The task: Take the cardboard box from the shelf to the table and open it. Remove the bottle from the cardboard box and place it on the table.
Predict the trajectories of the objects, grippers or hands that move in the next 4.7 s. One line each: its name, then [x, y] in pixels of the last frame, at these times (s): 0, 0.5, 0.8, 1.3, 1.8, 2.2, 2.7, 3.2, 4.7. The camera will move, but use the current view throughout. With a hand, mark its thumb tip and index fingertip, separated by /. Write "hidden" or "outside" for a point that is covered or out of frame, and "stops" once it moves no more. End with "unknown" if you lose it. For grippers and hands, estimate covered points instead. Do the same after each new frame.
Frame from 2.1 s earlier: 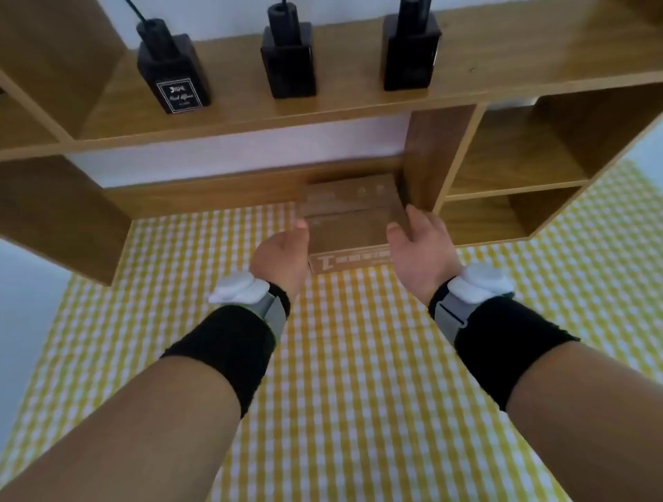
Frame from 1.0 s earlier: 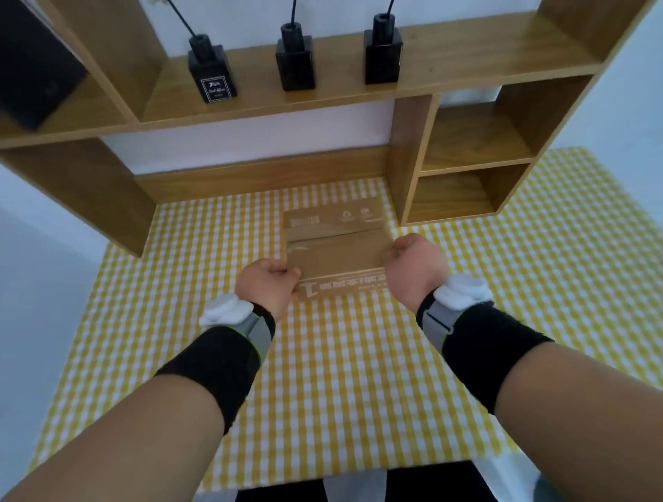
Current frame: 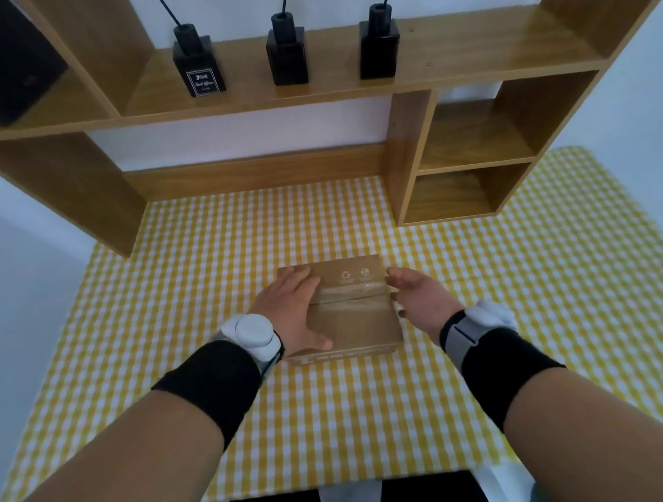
brown cardboard box: [340, 308] [341, 307] [340, 308] [343, 317] [329, 313] [329, 311] [327, 316] [339, 338] [335, 314]
clear packing tape strip: [347, 294] [348, 297] [356, 292] [313, 265] [208, 307] [225, 324] [197, 334] stops
amber bottle: hidden hidden hidden hidden hidden hidden hidden [335, 306] [337, 286]
left hand: [334, 340]/[315, 268] [333, 338]/[314, 271] [334, 338]/[315, 270] [323, 259]/[315, 230] [174, 299]/[193, 287] [175, 333]/[189, 327] [173, 292]/[168, 285] [325, 312]/[327, 313] [276, 286]/[274, 254]
right hand: [402, 300]/[386, 270] [396, 285]/[389, 292] [401, 268]/[395, 278] [321, 212]/[319, 220] [312, 322]/[323, 273] [322, 331]/[329, 281] [327, 307]/[337, 301] [368, 353]/[362, 350] [363, 294]/[357, 284]

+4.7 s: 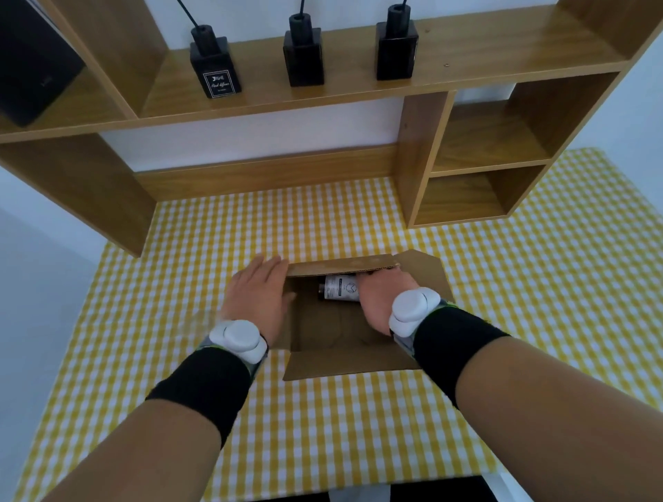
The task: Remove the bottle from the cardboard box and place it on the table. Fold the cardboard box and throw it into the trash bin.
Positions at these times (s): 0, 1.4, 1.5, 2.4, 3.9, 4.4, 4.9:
brown cardboard box: [347, 316] [350, 365] [350, 365] [356, 379] [351, 381] [348, 373] [356, 378]
clear packing tape strip: [210, 321] hidden hidden hidden [243, 344] [248, 346] [334, 332]
amber bottle: [347, 288] [382, 238] [381, 251] [381, 263] stops
black bottle screw cap: hidden [394, 211] [387, 228] [383, 243] stops
left hand: [287, 287]/[285, 255] [283, 290]/[292, 289] [284, 292]/[292, 291] [298, 335]/[271, 296] [266, 331]/[248, 339] [252, 344]/[225, 337] [330, 314]/[304, 288]
right hand: [374, 295]/[368, 285] [379, 231]/[398, 208] [377, 248]/[392, 225] [414, 320]/[424, 292] [367, 366]/[369, 278] [370, 365]/[369, 346] [370, 369]/[368, 347]

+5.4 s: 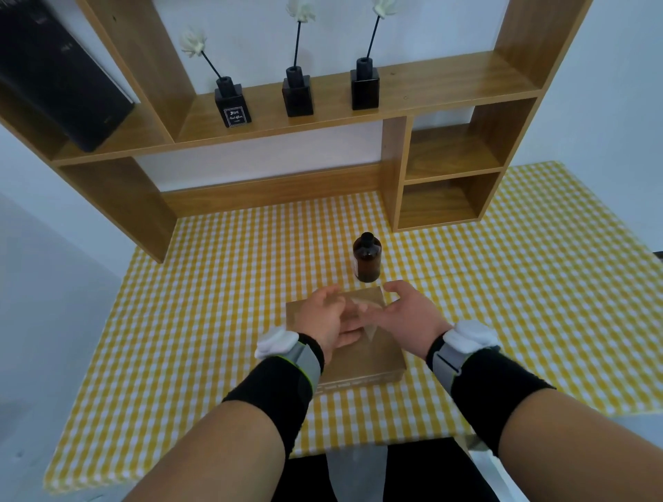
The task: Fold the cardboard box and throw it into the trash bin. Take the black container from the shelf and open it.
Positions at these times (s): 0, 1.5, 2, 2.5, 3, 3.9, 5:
brown cardboard box: [347, 344] [345, 340] [344, 339] [477, 308] outside hidden hidden
clear packing tape strip: [360, 317] [345, 329] [340, 326] [340, 326] [340, 326] hidden hidden
black square container with white label: [233, 106] [233, 106] [233, 106] [233, 106] [233, 106] [233, 106] [232, 126]
white flower on black reed: [200, 51] [200, 51] [200, 51] [200, 51] [200, 51] [200, 51] [190, 78]
black container collar cap: [226, 86] [226, 86] [226, 86] [226, 86] [226, 86] [226, 86] [225, 109]
left hand: [344, 300]/[342, 286] [325, 367]/[300, 303] [330, 363]/[295, 325] [454, 298]/[429, 260] outside [309, 111]/[277, 112] [222, 124]/[216, 118]
right hand: [357, 303]/[383, 286] [403, 325]/[403, 335] [381, 316]/[388, 325] [528, 312]/[541, 318] outside [447, 115]/[445, 115] [250, 107]/[244, 97]

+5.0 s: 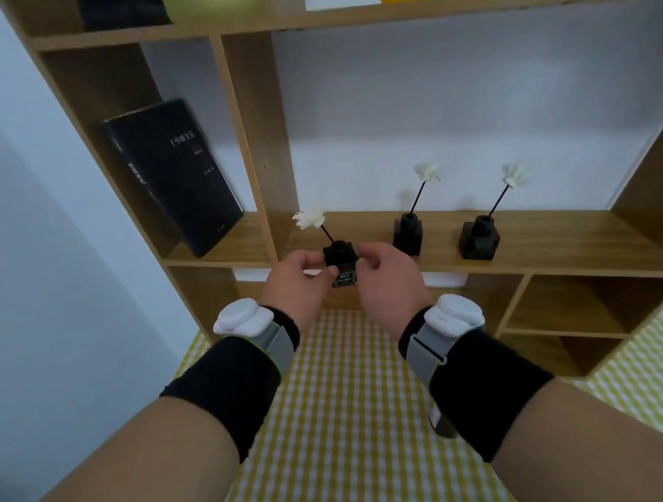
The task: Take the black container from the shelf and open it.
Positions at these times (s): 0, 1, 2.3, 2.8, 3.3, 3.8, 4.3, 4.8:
amber bottle: [443, 422] [443, 422] [443, 422] [443, 422] [443, 422] [443, 422] [443, 422] [458, 404]
black square container with white label: [341, 266] [346, 462] [340, 470] [332, 469] [334, 466] [337, 469] [347, 466] [355, 473]
white flower on black reed: [316, 224] [327, 430] [379, 437] stops
black container collar cap: [339, 249] [345, 459] [342, 458] [336, 459] [342, 458] [343, 459] [397, 467] [406, 472]
left hand: [333, 265]/[327, 256] [337, 474]/[331, 437] [340, 480]/[338, 445] [334, 479]/[331, 445] [335, 478]/[330, 443] [338, 478]/[336, 446] [342, 478]/[334, 441] [355, 464]/[334, 425]
right hand: [367, 256]/[359, 241] [368, 449]/[360, 437] [331, 454]/[351, 453] [349, 466]/[333, 453] [342, 456]/[339, 436] [339, 458]/[336, 437] [398, 463]/[399, 468] [414, 422]/[418, 407]

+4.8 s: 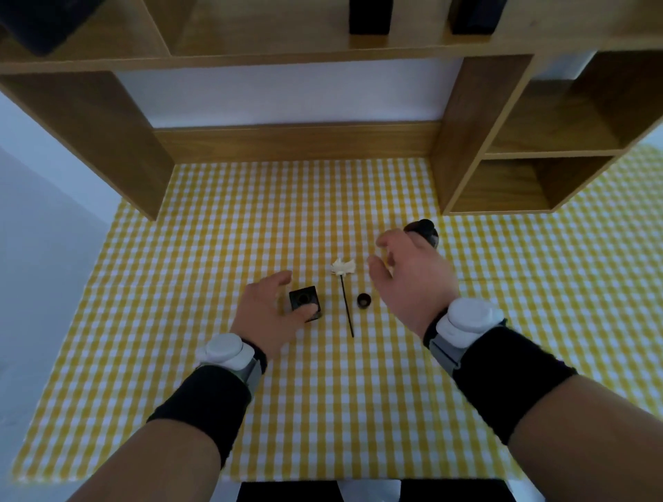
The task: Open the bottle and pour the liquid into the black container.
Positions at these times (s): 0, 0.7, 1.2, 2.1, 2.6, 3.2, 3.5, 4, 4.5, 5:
amber bottle: [422, 236] [393, 279] [379, 274] [373, 274] [368, 273] [370, 266] [364, 275] [357, 281] [360, 277] [368, 276]
black bottle screw cap: [426, 226] [407, 247] [401, 242] [415, 228] [412, 310] hidden hidden hidden hidden hidden
left hand: [313, 301]/[290, 270] [407, 293]/[396, 264] [395, 286]/[387, 254] [384, 291]/[376, 257] [377, 289]/[365, 249] [374, 290]/[367, 245] [347, 290]/[332, 241] [354, 301]/[349, 273] [348, 289]/[341, 270] [313, 322]/[288, 277]
right hand: [373, 254]/[378, 240] [392, 240]/[417, 245] [401, 243]/[403, 228] [416, 238]/[400, 220] [417, 309]/[421, 314] [367, 301]/[378, 248] [356, 302]/[363, 253] [351, 305]/[354, 264] [355, 302]/[355, 258] [360, 299]/[370, 259]

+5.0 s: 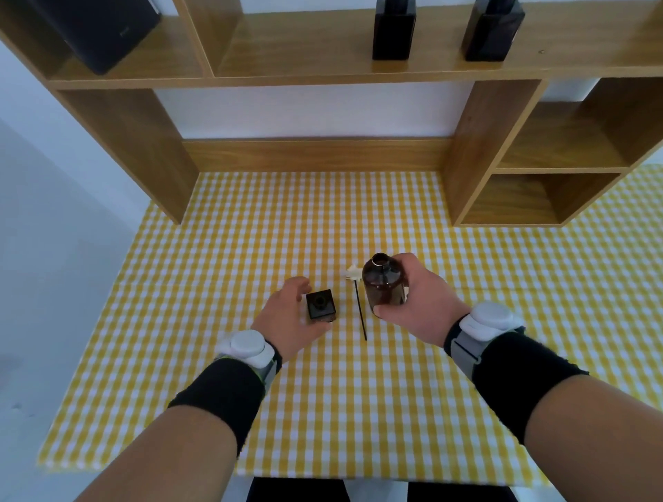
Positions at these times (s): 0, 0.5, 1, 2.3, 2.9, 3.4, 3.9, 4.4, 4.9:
amber bottle: [383, 282] [385, 282] [398, 285] [403, 282] stops
black square container with white label: [320, 305] [326, 293] [348, 293] [342, 302] stops
left hand: [329, 323]/[306, 280] [327, 310]/[319, 283] [349, 302]/[345, 270] [349, 304]/[345, 273] [349, 305]/[345, 273] [349, 304]/[344, 274] [350, 305]/[344, 273] [350, 307]/[346, 277] [353, 306]/[349, 276]
right hand: [376, 302]/[386, 265] [379, 305]/[386, 269] [406, 306]/[393, 261] [417, 298]/[393, 252] [418, 298]/[392, 253] [418, 298]/[391, 254] [419, 299]/[392, 256] [419, 300]/[392, 257] [418, 302]/[397, 258]

